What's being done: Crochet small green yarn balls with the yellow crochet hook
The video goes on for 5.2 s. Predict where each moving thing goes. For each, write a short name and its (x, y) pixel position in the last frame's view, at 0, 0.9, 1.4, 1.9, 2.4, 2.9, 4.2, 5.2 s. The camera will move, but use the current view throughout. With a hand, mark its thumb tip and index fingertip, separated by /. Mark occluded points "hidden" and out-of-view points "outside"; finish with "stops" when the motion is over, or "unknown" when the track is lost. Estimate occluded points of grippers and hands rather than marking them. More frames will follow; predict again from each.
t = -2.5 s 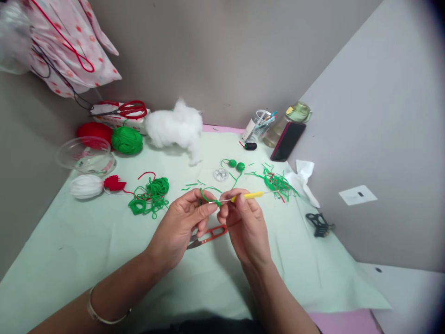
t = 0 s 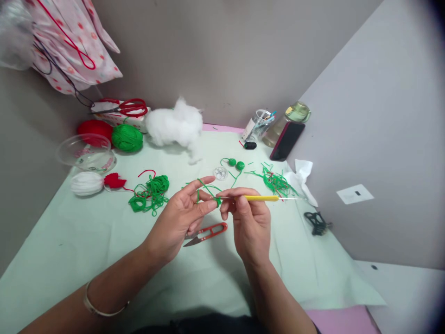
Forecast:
yellow crochet hook: (257, 198) (259, 207) (256, 203) (229, 245) (253, 212) (256, 206) (268, 200) (256, 192)
left hand: (221, 198)/(216, 178) (225, 201)/(218, 183) (221, 201)/(221, 186) (220, 199)/(221, 185) (222, 201)/(221, 188) (223, 202)/(224, 187) (217, 199)/(220, 191) (218, 201)/(224, 191)
right hand: (239, 194)/(230, 195) (231, 203)/(220, 199) (238, 197)/(229, 196) (223, 213)/(213, 208) (226, 206)/(216, 201) (235, 198)/(227, 196) (243, 197)/(234, 195) (246, 189)/(237, 192)

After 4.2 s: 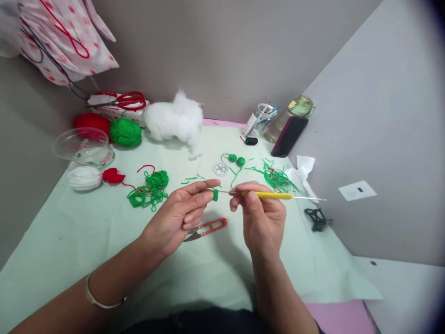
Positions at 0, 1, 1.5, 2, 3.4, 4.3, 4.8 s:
yellow crochet hook: (270, 196) (257, 187) (250, 202) (247, 201) (249, 203) (251, 209) (250, 208)
small green crochet piece with yarn: (215, 195) (214, 197) (220, 197) (217, 202) (226, 211) (219, 200) (218, 199)
left hand: (217, 194)/(220, 186) (218, 197)/(224, 186) (223, 201)/(221, 179) (215, 197)/(220, 183) (216, 210)/(227, 195) (207, 194)/(215, 182) (216, 191)/(217, 181)
right hand: (244, 192)/(234, 190) (247, 184)/(238, 188) (221, 197)/(224, 193) (219, 200)/(224, 196) (226, 208)/(234, 206) (222, 198)/(228, 198) (221, 199)/(226, 198)

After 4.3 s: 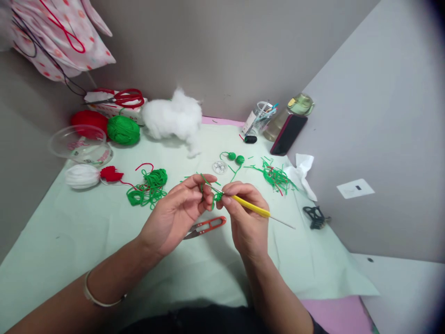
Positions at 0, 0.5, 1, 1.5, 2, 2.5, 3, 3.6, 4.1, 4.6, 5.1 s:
yellow crochet hook: (250, 206) (249, 205) (248, 205) (247, 208) (250, 199) (254, 198) (265, 198) (259, 198) (271, 196) (253, 189) (267, 204)
small green crochet piece with yarn: (218, 198) (217, 197) (215, 194) (217, 193) (213, 194) (213, 193) (213, 196) (216, 197) (210, 191) (218, 195) (214, 197)
left hand: (206, 191)/(214, 180) (215, 188)/(216, 178) (215, 192)/(213, 179) (209, 184)/(218, 184) (215, 192)/(216, 179) (215, 191)/(214, 169) (213, 191)/(214, 171) (217, 192)/(220, 176) (214, 191)/(220, 181) (219, 193)/(219, 177) (215, 190)/(218, 177)
right hand: (221, 196)/(227, 195) (220, 196)/(225, 195) (220, 195)/(226, 195) (218, 196)/(225, 196) (222, 194)/(225, 192) (231, 192)/(225, 187) (241, 194)/(228, 194) (239, 192)/(229, 190) (240, 193)/(231, 190) (236, 186)/(229, 187) (239, 198)/(226, 197)

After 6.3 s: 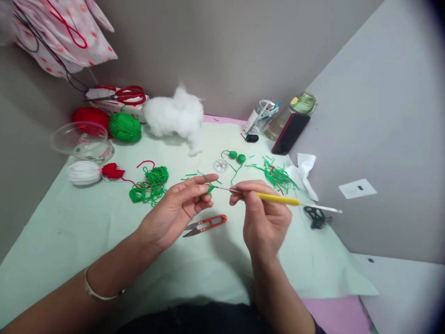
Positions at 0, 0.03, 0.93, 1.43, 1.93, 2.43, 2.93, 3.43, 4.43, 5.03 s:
yellow crochet hook: (275, 198) (274, 196) (279, 201) (260, 211) (261, 188) (257, 188) (267, 198) (262, 217) (260, 199) (246, 240)
small green crochet piece with yarn: (210, 188) (211, 188) (217, 193) (215, 193) (220, 191) (219, 189) (219, 185) (216, 191) stops
left hand: (212, 187)/(217, 179) (214, 188)/(218, 179) (218, 191)/(222, 179) (217, 189)/(224, 179) (213, 186)/(217, 179) (214, 187)/(219, 176) (206, 182)/(209, 171) (208, 177)/(220, 177) (215, 189)/(215, 172) (219, 190)/(219, 174)
right hand: (243, 192)/(231, 188) (242, 191)/(231, 188) (244, 196)/(232, 193) (233, 198)/(223, 192) (241, 184)/(232, 184) (240, 184)/(231, 184) (242, 189)/(235, 185) (232, 199)/(223, 194) (236, 192)/(228, 188) (224, 207)/(212, 201)

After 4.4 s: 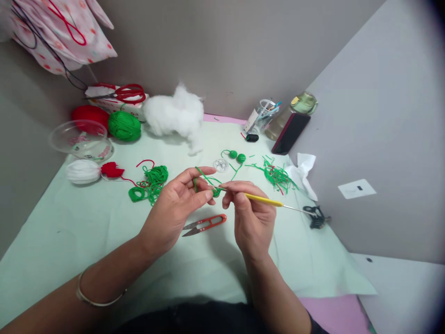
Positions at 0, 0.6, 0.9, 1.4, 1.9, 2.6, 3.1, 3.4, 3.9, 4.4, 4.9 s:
yellow crochet hook: (261, 199) (246, 240) (274, 200) (239, 233) (267, 190) (260, 201) (264, 197) (269, 189) (275, 212) (243, 227) (262, 190)
left hand: (215, 189)/(215, 172) (219, 190)/(219, 174) (217, 189)/(221, 176) (217, 189)/(222, 178) (219, 196)/(225, 179) (222, 195)/(223, 177) (217, 191)/(221, 178) (219, 190)/(222, 182) (219, 190)/(221, 179) (217, 190)/(221, 181) (219, 193)/(218, 175)
right hand: (236, 192)/(228, 187) (224, 207)/(212, 201) (246, 195)/(232, 193) (224, 202)/(214, 196) (246, 188)/(233, 190) (233, 194)/(223, 190) (241, 191)/(230, 190) (249, 191)/(235, 191) (238, 198)/(226, 194) (225, 202)/(216, 193) (240, 186)/(230, 185)

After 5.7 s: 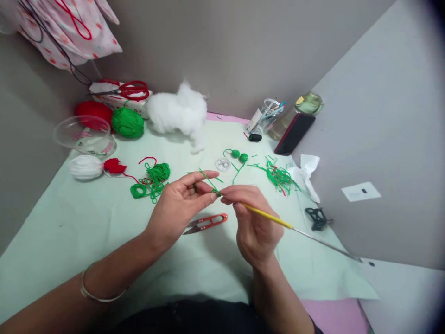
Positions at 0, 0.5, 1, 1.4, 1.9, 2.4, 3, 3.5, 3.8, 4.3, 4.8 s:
yellow crochet hook: (266, 215) (263, 212) (244, 236) (262, 200) (267, 185) (251, 214) (291, 196) (271, 196) (271, 196) (262, 220) (240, 232)
small green crochet piece with yarn: (218, 194) (214, 194) (219, 190) (222, 196) (218, 197) (219, 194) (208, 186) (213, 191) stops
left hand: (221, 192)/(219, 175) (220, 195)/(219, 174) (221, 187)/(224, 175) (226, 196)/(228, 178) (223, 196)/(231, 179) (222, 189)/(222, 176) (214, 185)/(218, 174) (217, 187)/(215, 186) (217, 188)/(214, 187) (219, 189)/(214, 186) (221, 193)/(222, 178)
right hand: (235, 203)/(222, 201) (230, 201)/(217, 204) (226, 203)/(216, 196) (238, 192)/(230, 189) (254, 182)/(244, 186) (225, 197)/(216, 191) (255, 188)/(245, 185) (245, 190)/(236, 189) (246, 189)/(237, 188) (231, 201)/(222, 194) (227, 200)/(218, 192)

